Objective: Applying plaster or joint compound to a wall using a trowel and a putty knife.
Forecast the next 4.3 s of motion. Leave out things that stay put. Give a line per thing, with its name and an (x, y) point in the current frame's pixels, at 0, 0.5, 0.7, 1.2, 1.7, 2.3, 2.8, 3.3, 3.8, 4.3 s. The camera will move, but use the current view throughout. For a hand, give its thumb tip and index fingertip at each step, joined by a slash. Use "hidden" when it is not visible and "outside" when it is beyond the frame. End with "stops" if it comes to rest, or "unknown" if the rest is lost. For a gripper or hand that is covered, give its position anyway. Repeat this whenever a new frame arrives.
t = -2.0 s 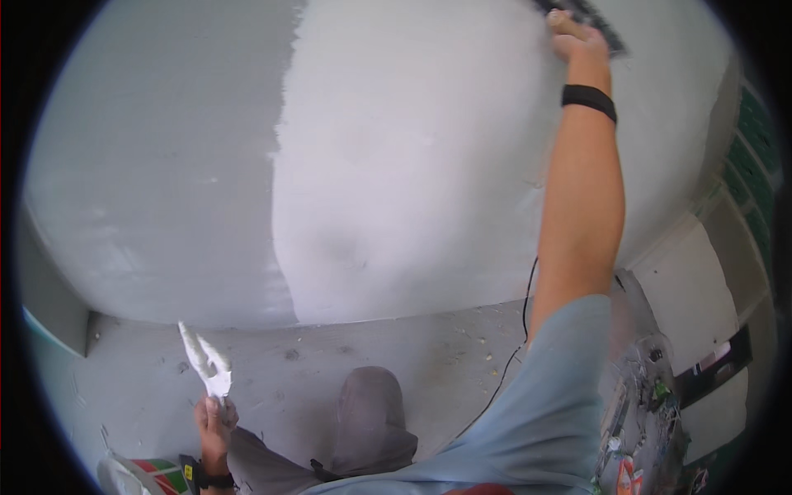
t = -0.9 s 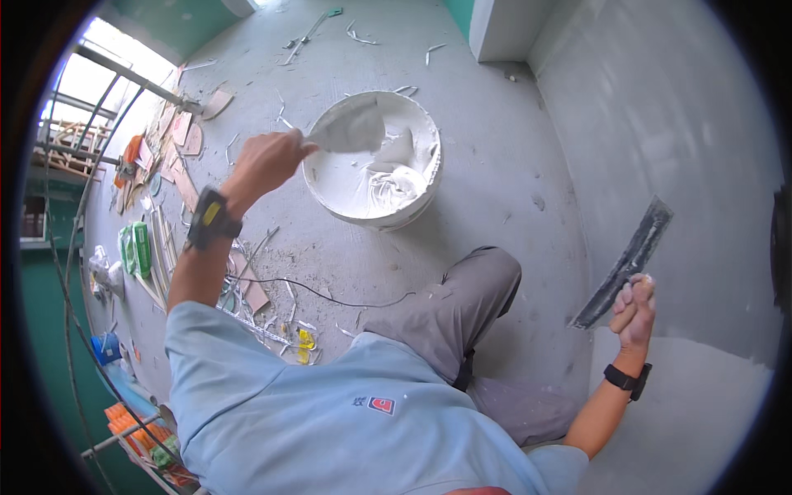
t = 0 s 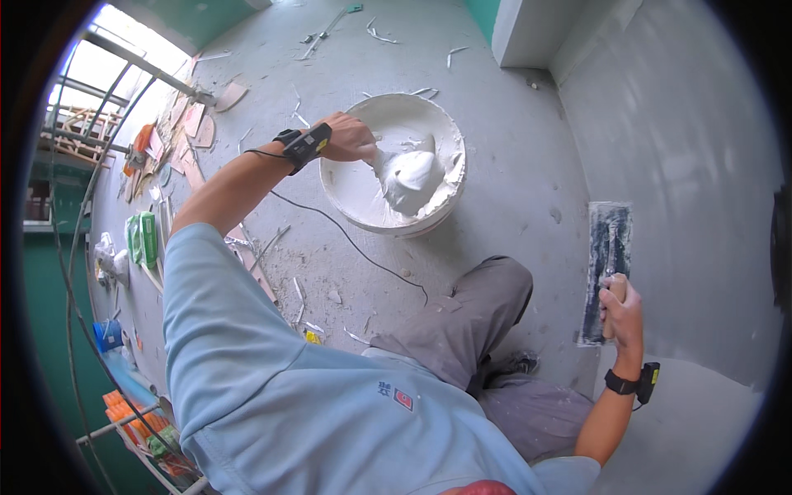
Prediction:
rectangular steel trowel with wooden handle: (608, 272) (553, 245) (507, 214) (613, 255) (635, 319) (585, 341) (609, 336) (637, 322) (660, 320) (700, 317)
putty knife: (396, 171) (434, 91) (511, 134) (586, 187) (600, 124) (527, 105) (447, 110) (287, 181) (294, 268) (273, 279)
left hand: (370, 150)/(363, 149) (378, 118)/(401, 124) (465, 165)/(480, 128) (523, 155)/(584, 138) (578, 163)/(576, 168) (517, 163)/(507, 146) (450, 162)/(451, 149) (286, 225)/(289, 227) (298, 283)/(292, 287) (275, 303)/(272, 303)
right hand: (604, 293)/(608, 282) (521, 276)/(524, 246) (508, 222)/(507, 188) (598, 253)/(611, 192) (632, 330)/(642, 313) (572, 337)/(575, 344) (587, 337)/(594, 337) (609, 323)/(616, 325) (629, 323)/(634, 326) (674, 331)/(675, 330)

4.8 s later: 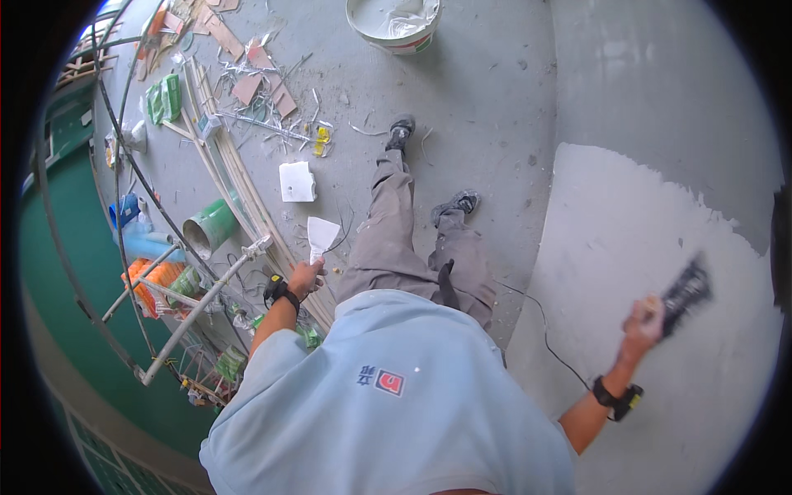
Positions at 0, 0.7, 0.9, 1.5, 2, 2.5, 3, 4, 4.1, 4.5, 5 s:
rectangular steel trowel with wooden handle: (678, 301) (547, 198) (564, 187) (592, 190) (701, 252) hidden hidden (655, 308) (613, 284) (591, 242) (564, 209)
putty knife: (321, 238) (351, 191) (357, 195) (359, 189) (319, 163) (340, 110) (669, 67) (647, 174) (594, 23) (418, 40) (421, 159)
left hand: (346, 276)/(346, 282) (366, 225)/(358, 224) (378, 225)/(373, 236) (372, 221)/(367, 230) (326, 198)/(317, 196) (345, 149)/(344, 156) (609, 134)/(603, 129) (561, 182)/(548, 210) (508, 82)/(510, 137) (394, 114)/(406, 141) (435, 196)/(429, 210)
right hand: (635, 304)/(647, 296) (533, 191)/(540, 191) (547, 181)/(553, 182) (573, 187)/(581, 187) (678, 242)/(681, 244) (763, 329)/(762, 325) unknown

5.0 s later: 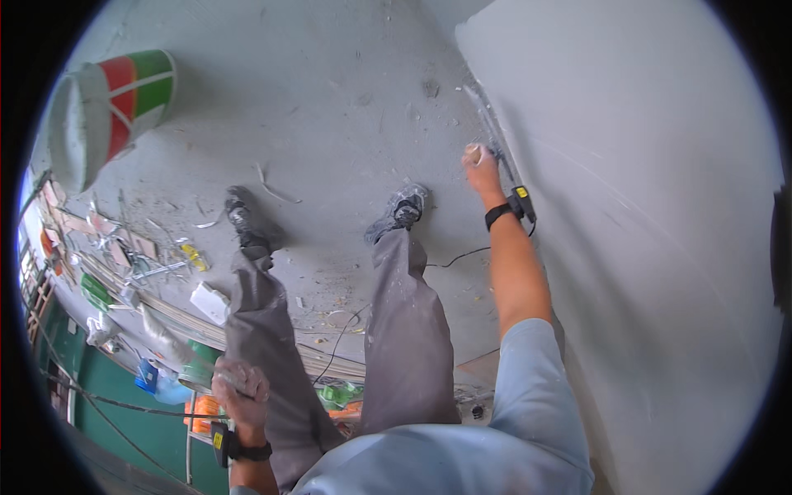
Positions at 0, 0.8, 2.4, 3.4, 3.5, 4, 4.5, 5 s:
rectangular steel trowel with wooden handle: (493, 139) (563, 157) hidden outside hidden (53, 217) (312, 159) (192, 139)
putty knife: (171, 344) (134, 401) hidden hidden hidden (67, 220) (106, 132) (85, 162)
left hand: (213, 380)/(234, 375) (179, 432)/(199, 423) unknown
right hand: (463, 158)/(472, 147) (521, 177)/(535, 167) unknown

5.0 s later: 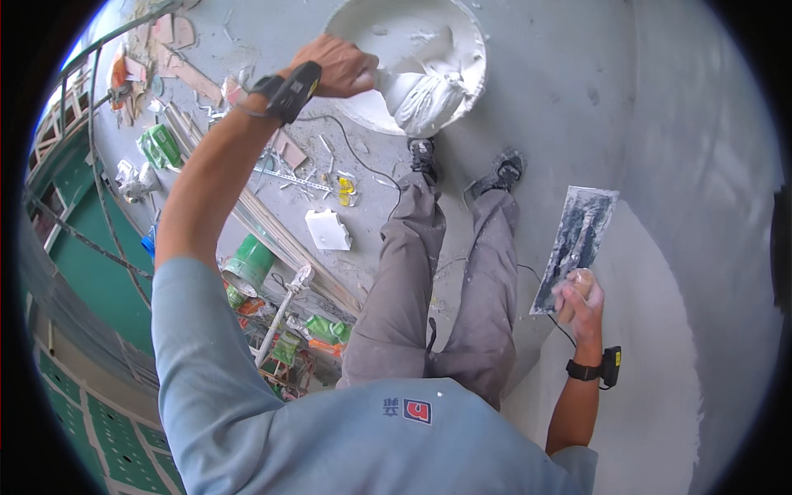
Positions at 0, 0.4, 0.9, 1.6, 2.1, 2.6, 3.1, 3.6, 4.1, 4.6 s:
rectangular steel trowel with wooden handle: (575, 250) (489, 305) hidden hidden (589, 287) (591, 177) (620, 183) (678, 284) (716, 449) (657, 489)
putty knife: (406, 94) (330, 126) hidden hidden (367, 172) (311, 235) (334, 240) (259, 231) (300, 197) (373, 180)
left hand: (363, 77)/(352, 66) (237, 169)/(258, 146) unknown
right hand: (571, 285)/(573, 272) (454, 361)/(457, 327) unknown

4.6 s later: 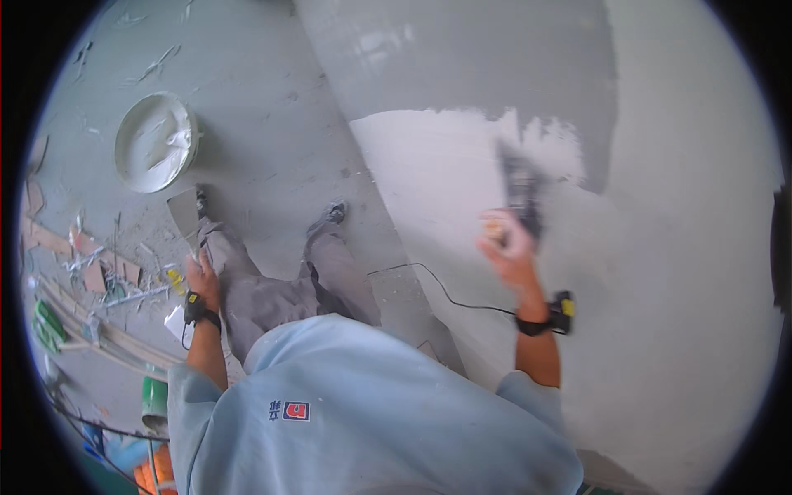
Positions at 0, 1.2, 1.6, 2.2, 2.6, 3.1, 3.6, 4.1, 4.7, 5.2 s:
rectangular steel trowel with wooden handle: (520, 200) (365, 150) (421, 158) (559, 171) (651, 208) (393, 179) (365, 140) (366, 139) (436, 150) (544, 163)
putty knife: (187, 219) (192, 310) (202, 275) (216, 228) (218, 222) (201, 268) (189, 296) (175, 315) (161, 335) (182, 298)
left hand: (202, 250)/(199, 251) (214, 321)/(214, 329) (215, 298)/(205, 301) (221, 259)/(217, 257) (223, 252)/(219, 253) (215, 297)/(211, 295) (215, 304)/(220, 311) (213, 299)/(219, 308) (188, 357)/(191, 358) (198, 326)/(199, 326)
right hand: (481, 240)/(484, 222) (347, 158)/(354, 153) (395, 169)/(403, 164) (526, 198)/(532, 191) (619, 232)/(624, 224) (371, 194)/(378, 188) (350, 155)/(355, 153) (351, 153)/(358, 150) (413, 163)/(420, 163) (513, 181)/(520, 180)

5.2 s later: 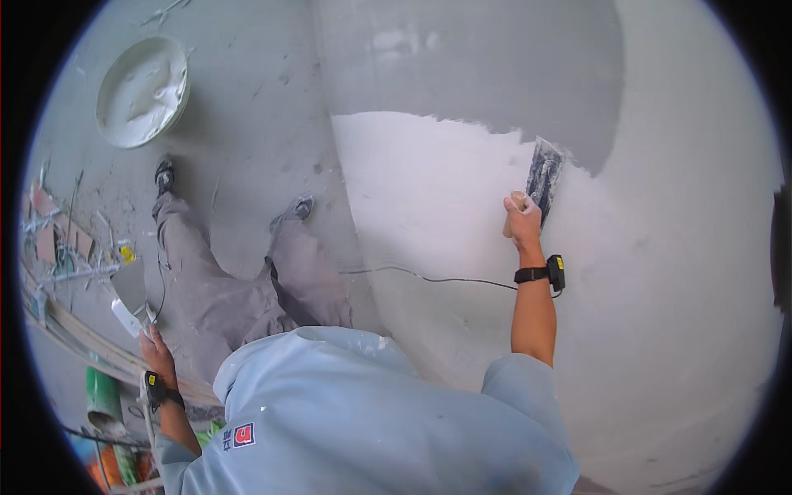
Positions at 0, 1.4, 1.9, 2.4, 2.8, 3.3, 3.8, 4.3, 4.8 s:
rectangular steel trowel with wooden handle: (540, 186) (378, 260) (340, 194) (341, 178) (351, 175) (439, 201) (562, 240) (686, 344) (677, 257)
putty knife: (132, 292) (194, 268) (162, 325) (202, 312) (185, 317) (143, 314) (162, 251) (197, 147) (438, 278)
left hand: (151, 327)/(150, 326) (200, 314)/(206, 313) (180, 353)/(168, 352) (227, 321)/(229, 338) (208, 341)/(211, 351) (161, 356)/(159, 352) (168, 297)/(168, 295) (183, 216)/(194, 210) (369, 345)/(361, 317)
right hand: (508, 198)/(512, 197) (357, 294)/(362, 276) (321, 205)/(328, 198) (322, 181)/(329, 176) (333, 181)/(342, 176) (414, 211)/(422, 205) (535, 254)/(540, 249) (656, 385)/(660, 350) (688, 268)/(688, 233)

